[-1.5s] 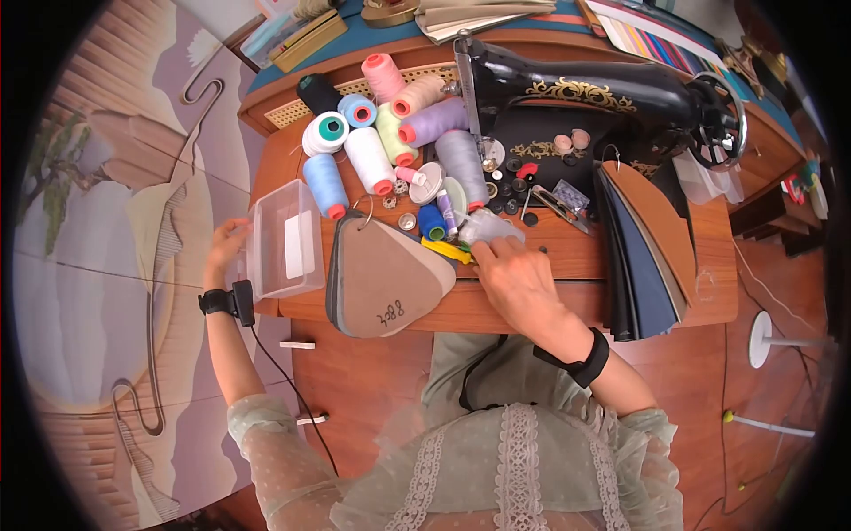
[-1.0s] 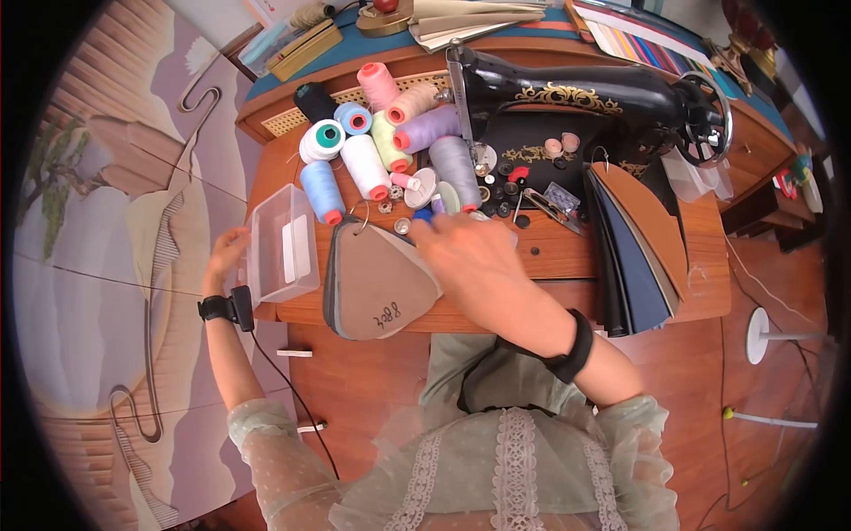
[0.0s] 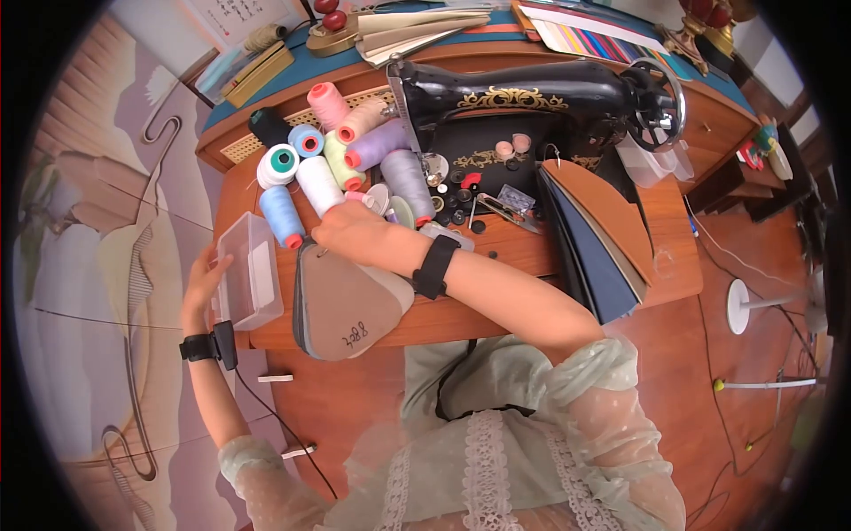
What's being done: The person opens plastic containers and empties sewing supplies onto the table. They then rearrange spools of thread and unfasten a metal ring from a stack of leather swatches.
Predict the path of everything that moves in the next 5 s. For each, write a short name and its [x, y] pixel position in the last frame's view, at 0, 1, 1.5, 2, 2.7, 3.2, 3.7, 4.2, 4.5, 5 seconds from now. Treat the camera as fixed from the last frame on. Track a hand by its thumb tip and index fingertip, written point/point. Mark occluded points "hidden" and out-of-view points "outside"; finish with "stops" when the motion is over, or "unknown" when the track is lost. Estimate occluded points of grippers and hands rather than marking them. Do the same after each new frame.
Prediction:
taupe leather swatch stack marked 3088: [348, 300] [348, 300] [349, 299] [354, 288] [354, 288] [355, 287] [357, 291] [359, 287] [356, 288] [354, 282]
hinged metal binder ring: hidden [325, 238] [324, 238] [338, 226] [332, 221] [329, 221] [329, 210] [333, 207] [335, 207] [345, 207]
left hand: [228, 255]/[218, 242] [239, 261]/[228, 235] [308, 258]/[298, 234] [337, 246]/[317, 210] [335, 235]/[321, 223] [336, 231]/[319, 227] [330, 214]/[320, 216] [330, 207]/[324, 206] [331, 207]/[329, 203] [310, 205]/[309, 203]
right hand: [333, 242]/[332, 239] [337, 236]/[337, 238] [332, 245]/[331, 239] [352, 229]/[344, 220] [331, 212]/[337, 219] [325, 212]/[335, 226] [330, 200]/[343, 215] [332, 193]/[342, 209] [336, 190]/[343, 207] [336, 200]/[343, 199]

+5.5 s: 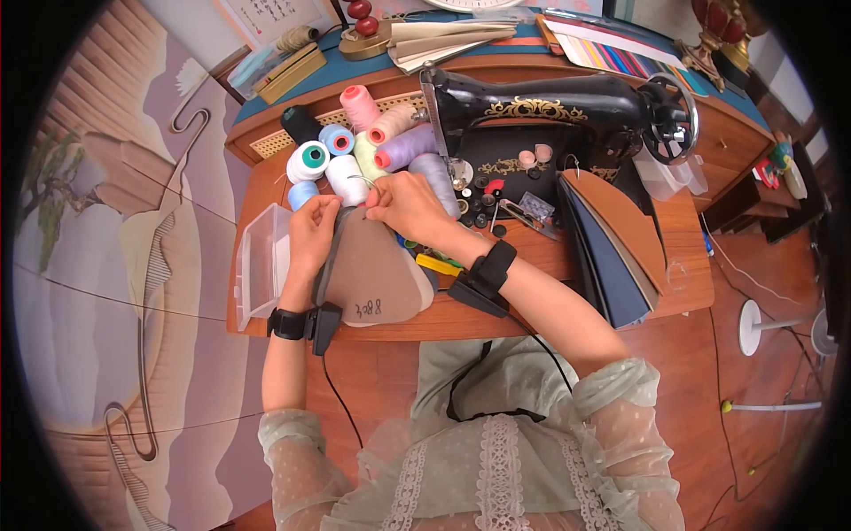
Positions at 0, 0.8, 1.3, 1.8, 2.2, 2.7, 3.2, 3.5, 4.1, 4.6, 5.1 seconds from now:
hinged metal binder ring: [360, 190] [363, 182] [369, 194] [346, 192] [401, 150] [553, 187] [564, 191] [529, 170] [532, 170] hidden hidden
brown, blue and black leather swatch stack: [612, 244] [612, 244] [612, 244] [612, 244] [612, 244] [612, 244] [612, 244] [612, 244] [612, 244] [612, 244] [638, 258]
left hand: [335, 200]/[339, 200] [361, 226]/[350, 205] [359, 228]/[356, 208] [351, 223]/[351, 209] [375, 176]/[412, 178] [532, 172]/[539, 187] [552, 172]/[557, 189] [528, 159]/[526, 168] [527, 160]/[523, 161] [567, 160]/[568, 146] [569, 153]/[574, 154]
right hand: [369, 215]/[375, 207] [360, 196]/[377, 200] [360, 185]/[365, 205] [343, 188]/[348, 210] [420, 145]/[419, 163] [569, 166]/[565, 189] [577, 173]/[577, 192] [609, 187]/[616, 184] [574, 190]/[588, 185] [580, 178]/[584, 179] [595, 176]/[597, 182]

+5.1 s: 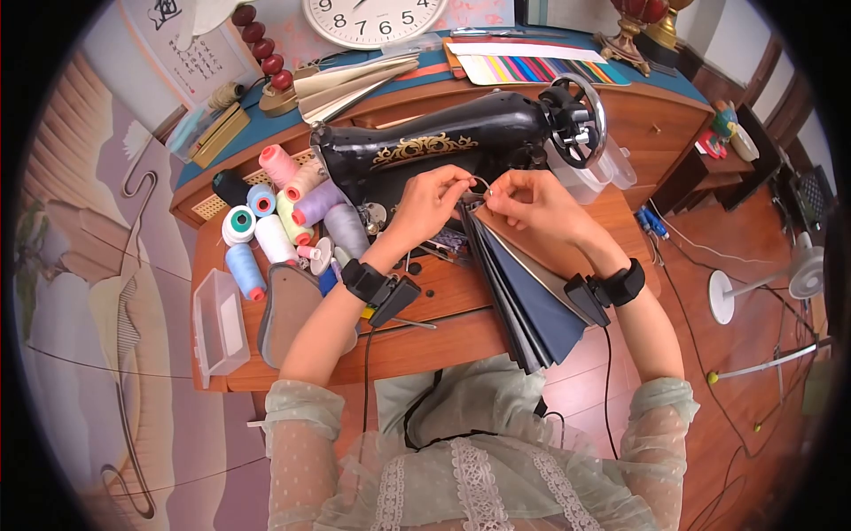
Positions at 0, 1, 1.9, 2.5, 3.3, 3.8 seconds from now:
hinged metal binder ring: [477, 189] [482, 197] [497, 203] [488, 196] [486, 195] [477, 196]
left hand: [466, 182]/[473, 181] [493, 230]/[484, 210] [486, 240]/[474, 215] [488, 235]/[472, 206] [487, 247]/[477, 214] [489, 239]/[474, 216]
right hand: [490, 201]/[495, 206] [492, 191]/[492, 200] [505, 187]/[500, 198] [500, 209]/[495, 218] [492, 177]/[492, 197] [473, 179]/[476, 199]

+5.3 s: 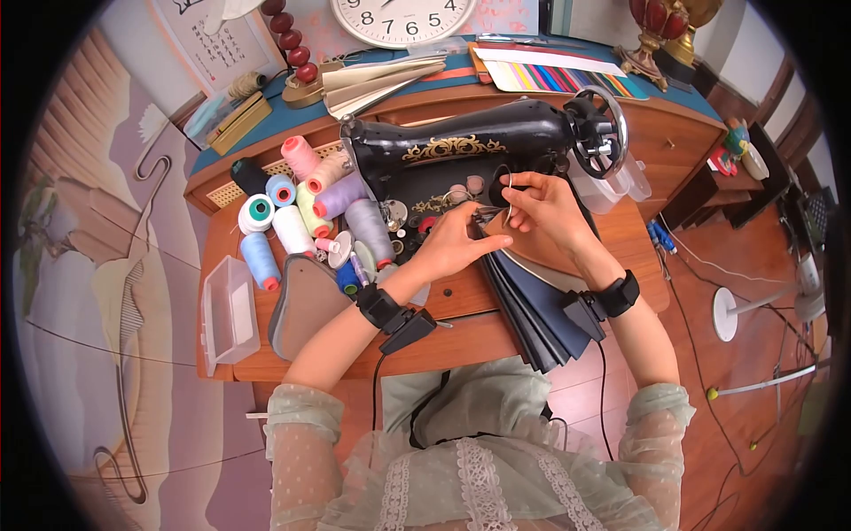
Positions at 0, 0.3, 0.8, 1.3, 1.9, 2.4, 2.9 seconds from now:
hinged metal binder ring: [509, 198] [509, 197] [517, 204] [519, 190] [499, 202] [490, 222] [472, 203]
left hand: [509, 243]/[488, 226] [508, 245]/[485, 221] [491, 227]/[474, 194] [486, 231]/[499, 236] [458, 210]/[467, 223] [469, 222]/[474, 235] [454, 198]/[465, 212]
right hand: [506, 190]/[501, 184] [506, 173]/[493, 170] [516, 201]/[506, 193] [516, 192]/[506, 185] [528, 186]/[516, 182] [508, 206]/[503, 206] [510, 198]/[506, 175]

